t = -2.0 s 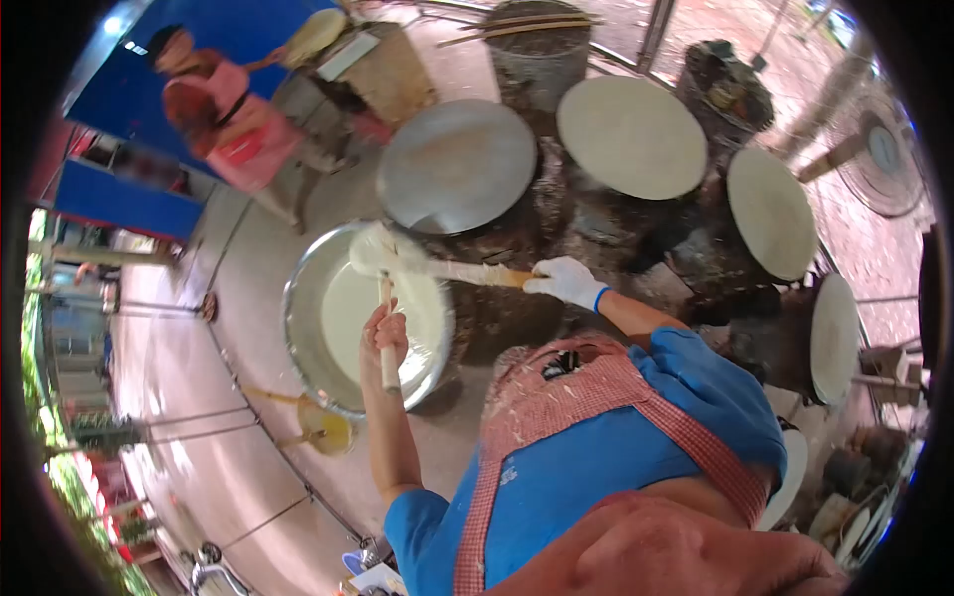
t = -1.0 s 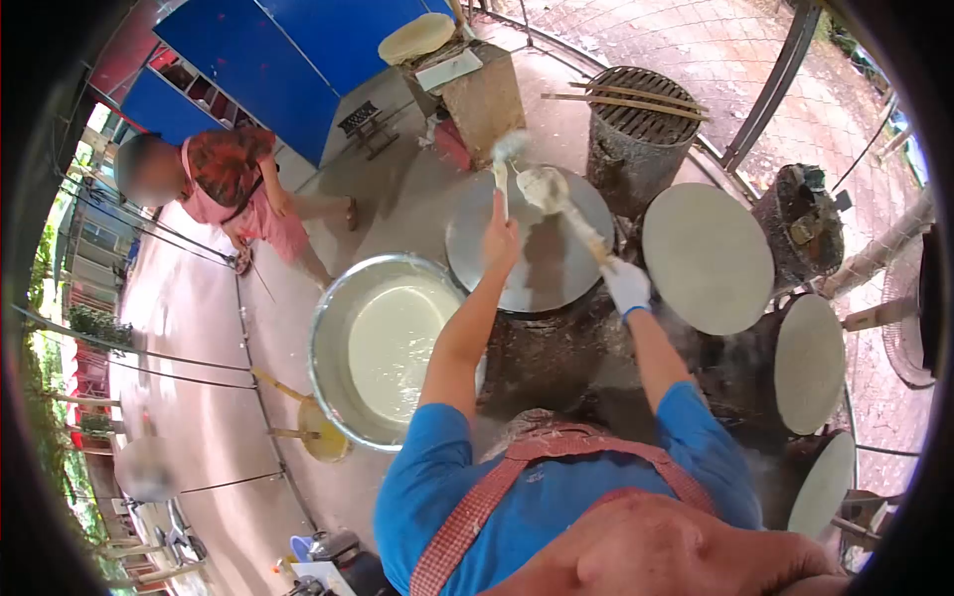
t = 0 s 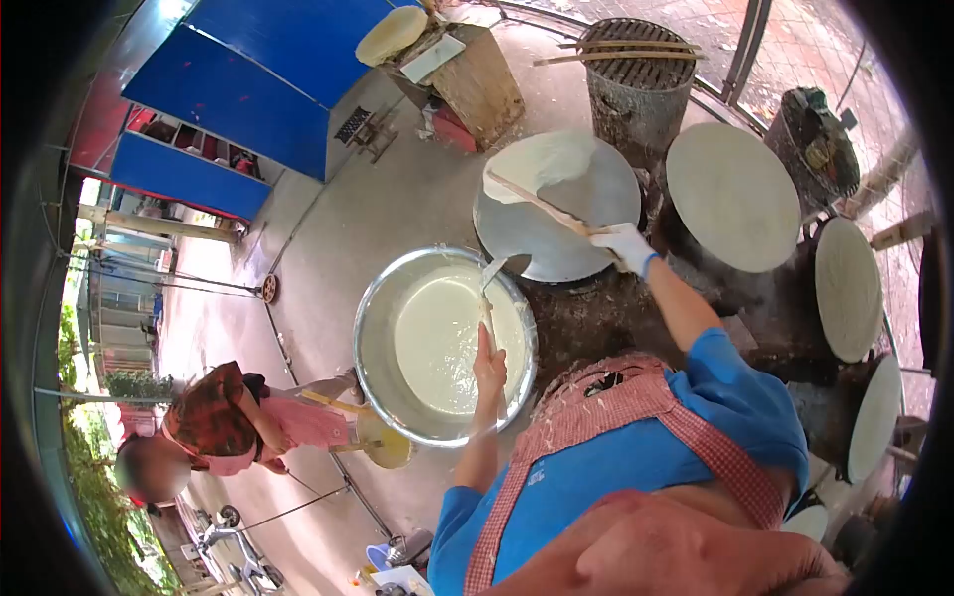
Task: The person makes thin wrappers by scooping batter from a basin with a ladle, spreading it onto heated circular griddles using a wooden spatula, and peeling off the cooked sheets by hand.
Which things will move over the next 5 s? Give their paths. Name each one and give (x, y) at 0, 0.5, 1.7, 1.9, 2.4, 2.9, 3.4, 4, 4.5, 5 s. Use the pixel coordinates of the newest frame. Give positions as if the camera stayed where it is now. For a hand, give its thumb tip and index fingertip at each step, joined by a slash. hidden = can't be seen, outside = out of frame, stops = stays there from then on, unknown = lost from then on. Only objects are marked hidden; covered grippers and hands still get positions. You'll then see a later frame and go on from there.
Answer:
metal ladle with white handle: (486, 310) (482, 349) (504, 418) (506, 426) (508, 450) (489, 455) (488, 470) (514, 440) (527, 417) (524, 419)
long wooden spatula: (546, 206) (583, 153) (558, 198) (548, 221) (574, 239) (567, 302) (603, 276) (609, 244) (639, 229) (591, 224)
left hand: (500, 354)/(479, 325) (514, 382)/(483, 367) (535, 432)/(518, 427) (537, 439)/(522, 434) (535, 462)/(522, 457) (504, 472)/(499, 465) (502, 496)/(500, 469) (523, 468)/(523, 454) (538, 437)/(537, 453) (542, 446)/(538, 435)
right hand: (596, 244)/(596, 245) (620, 206)/(630, 212) (602, 185)/(602, 187) (599, 198)/(599, 200) (643, 204)/(643, 198) (608, 343)/(609, 330) (636, 313)/(639, 303) (634, 280)/(636, 275) (670, 267)/(667, 261) (620, 254)/(621, 246)

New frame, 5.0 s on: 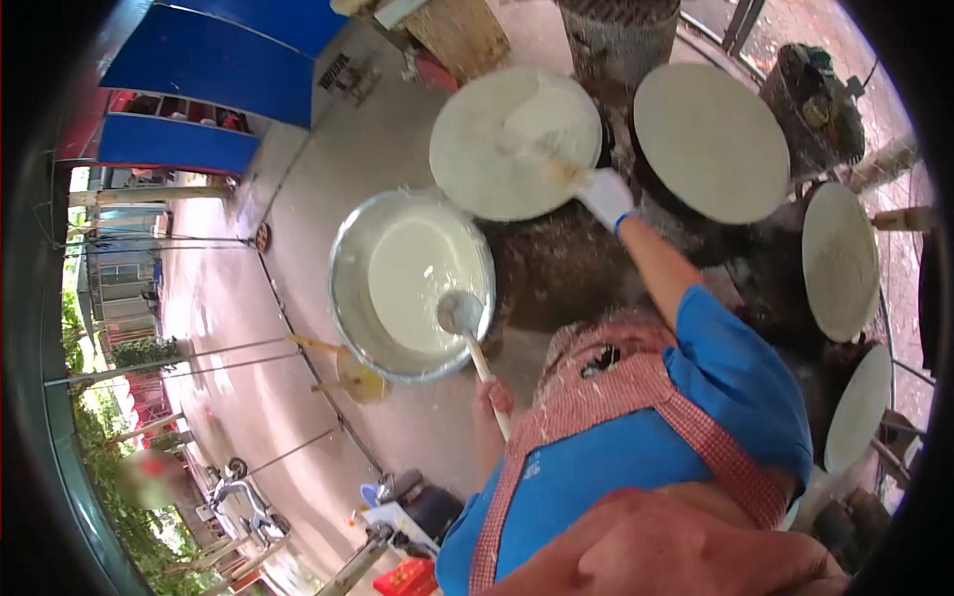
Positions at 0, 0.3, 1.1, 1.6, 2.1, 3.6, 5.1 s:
metal ladle with white handle: (477, 356) (461, 366) (457, 242) (480, 282) (462, 359) (439, 497) (632, 359)
long wooden spatula: (546, 161) (534, 168) (589, 141) (553, 219) (534, 119) hidden (805, 409)
left hand: (494, 384)/(491, 373) (469, 385)/(467, 397) (469, 248)/(467, 253) (481, 290)/(486, 296) (463, 363)/(468, 383) (445, 501)/(447, 500) (612, 362)/(628, 372)
right hand: (575, 191)/(580, 184) (583, 214)/(582, 210) (634, 185)/(639, 178) (606, 268)/(608, 257) (573, 129)/(570, 109) (350, 390)/(350, 385) (762, 445)/(758, 446)

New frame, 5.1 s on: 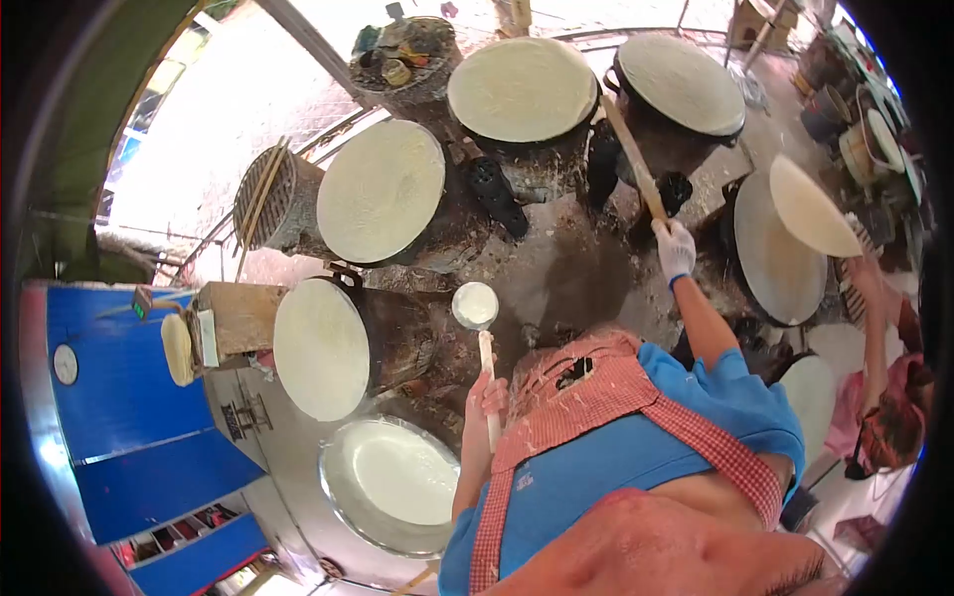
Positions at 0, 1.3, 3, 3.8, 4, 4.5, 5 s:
metal ladle with white handle: (486, 355) (479, 292) (386, 392) (387, 388) (371, 404) (430, 492) (421, 513)
long wooden spatula: (634, 161) outside hidden (258, 140) (269, 206) (367, 450) (404, 470)
thin round wrapper sheet: (522, 89) (489, 11) (229, 163) (261, 203) stops
left hand: (481, 373)/(495, 363) (485, 310)/(488, 296) (396, 397)/(388, 385) (395, 395)/(390, 385) (379, 408)/(380, 399) (437, 483)/(433, 481) (418, 509)/(424, 512)
right hand: (657, 222)/(664, 225) outside (170, 164)/(175, 161) (284, 158)/(293, 151) (291, 190)/(298, 181) (353, 420)/(347, 411) (411, 443)/(406, 426)

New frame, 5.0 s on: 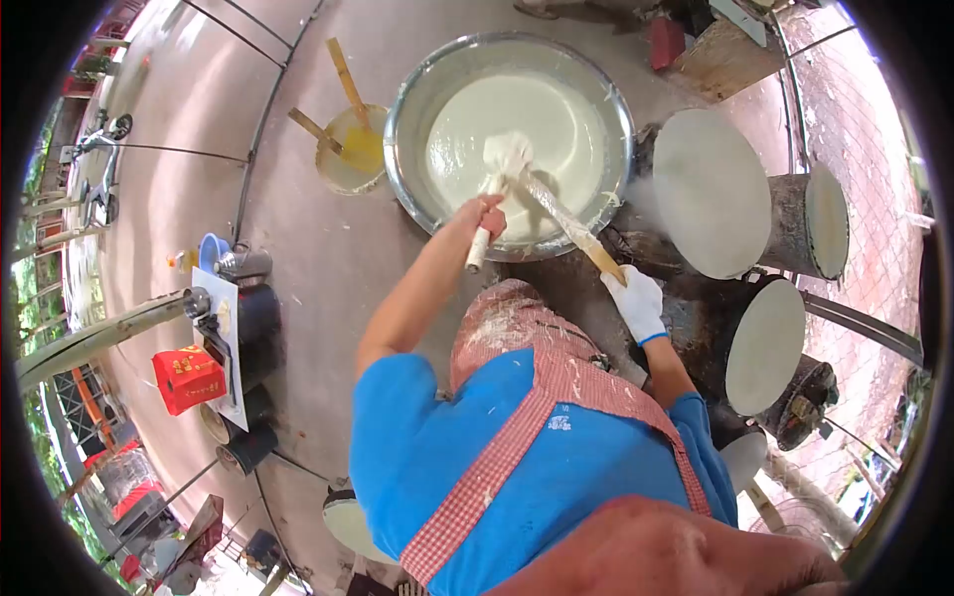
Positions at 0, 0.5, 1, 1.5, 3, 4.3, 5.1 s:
metal ladle with white handle: (492, 197) outside (729, 281) (729, 500) (738, 425) (693, 418) (680, 404)
long wooden spatula: (566, 221) (663, 56) (712, 380) (644, 545) (722, 498) (721, 489) (705, 479)
left hand: (499, 196)/(493, 204) (463, 0)/(452, 6) (712, 270)/(704, 295) (720, 500)/(723, 497) (723, 418)/(740, 421) (672, 435)/(689, 411) (660, 421)/(674, 396)
right hand: (606, 275)/(621, 274) (668, 212)/(667, 200) (660, 429)/(658, 415) (606, 553)/(604, 554) (697, 507)/(697, 502) (694, 521)/(695, 514) (676, 523)/(677, 517)

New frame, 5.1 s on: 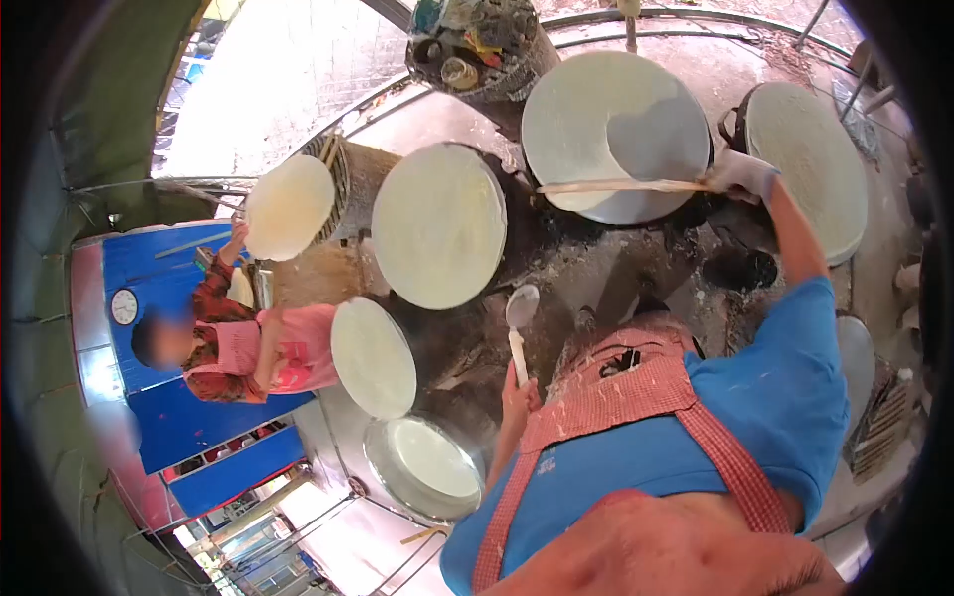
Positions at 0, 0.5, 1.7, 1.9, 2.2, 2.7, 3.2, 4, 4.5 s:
metal ladle with white handle: (517, 349) (495, 370) (512, 357) (533, 344) (548, 351) (516, 352) (506, 344) (569, 220) (583, 265)
long wooden spatula: (626, 185) (588, 235) (656, 223) (688, 176) (688, 126) (701, 161) (694, 153) (643, 222) (675, 201)
left hand: (532, 380)/(513, 358) (501, 401)/(493, 372) (499, 376)/(499, 398) (516, 368)/(512, 387) (540, 372)/(544, 373) (513, 372)/(513, 383) (503, 355)/(495, 372) (578, 239)/(576, 239) (578, 270)/(596, 267)
right hand: (718, 189)/(711, 186) (630, 302)/(636, 293) (679, 275)/(681, 264) (689, 231)/(694, 220) (711, 187)/(715, 180) (692, 216)/(689, 209) (703, 195)/(708, 188) (672, 288)/(677, 283) (710, 284)/(717, 277)

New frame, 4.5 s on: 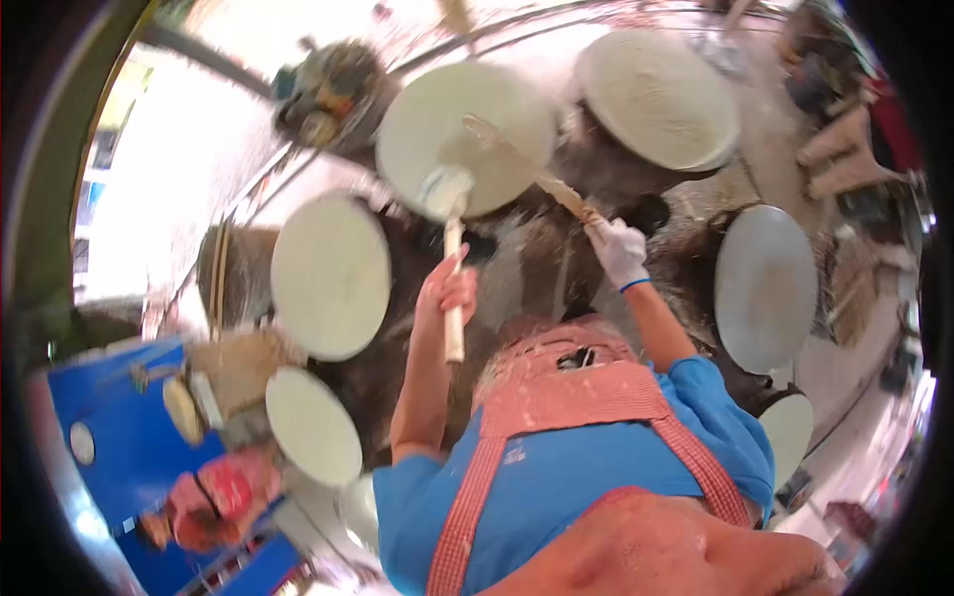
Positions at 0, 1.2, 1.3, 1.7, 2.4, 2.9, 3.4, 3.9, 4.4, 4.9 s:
metal ladle with white handle: (453, 250) (613, 85) (613, 84) (609, 85) (511, 145) (477, 413) (436, 556) (451, 529) outside (357, 582)
long wooden spatula: (531, 168) (677, 134) (683, 125) (669, 131) (674, 135) (548, 213) (389, 502) (441, 518) outside (391, 527)
left hand: (451, 257)/(466, 248) (627, 99)/(617, 96) (626, 97)/(617, 96) (622, 95)/(615, 97) (497, 167)/(518, 155) (478, 418)/(487, 412) (457, 559)/(442, 551) (451, 527)/(455, 532) outside (371, 587)/(362, 579)
right hand: (593, 229)/(598, 220) (684, 198)/(690, 198) (684, 190)/(688, 188) (673, 187)/(678, 184) (684, 206)/(692, 204) (626, 259)/(618, 252) (405, 485)/(397, 471) (452, 511)/(450, 498) (348, 584)/(335, 576) (449, 530)/(456, 516)

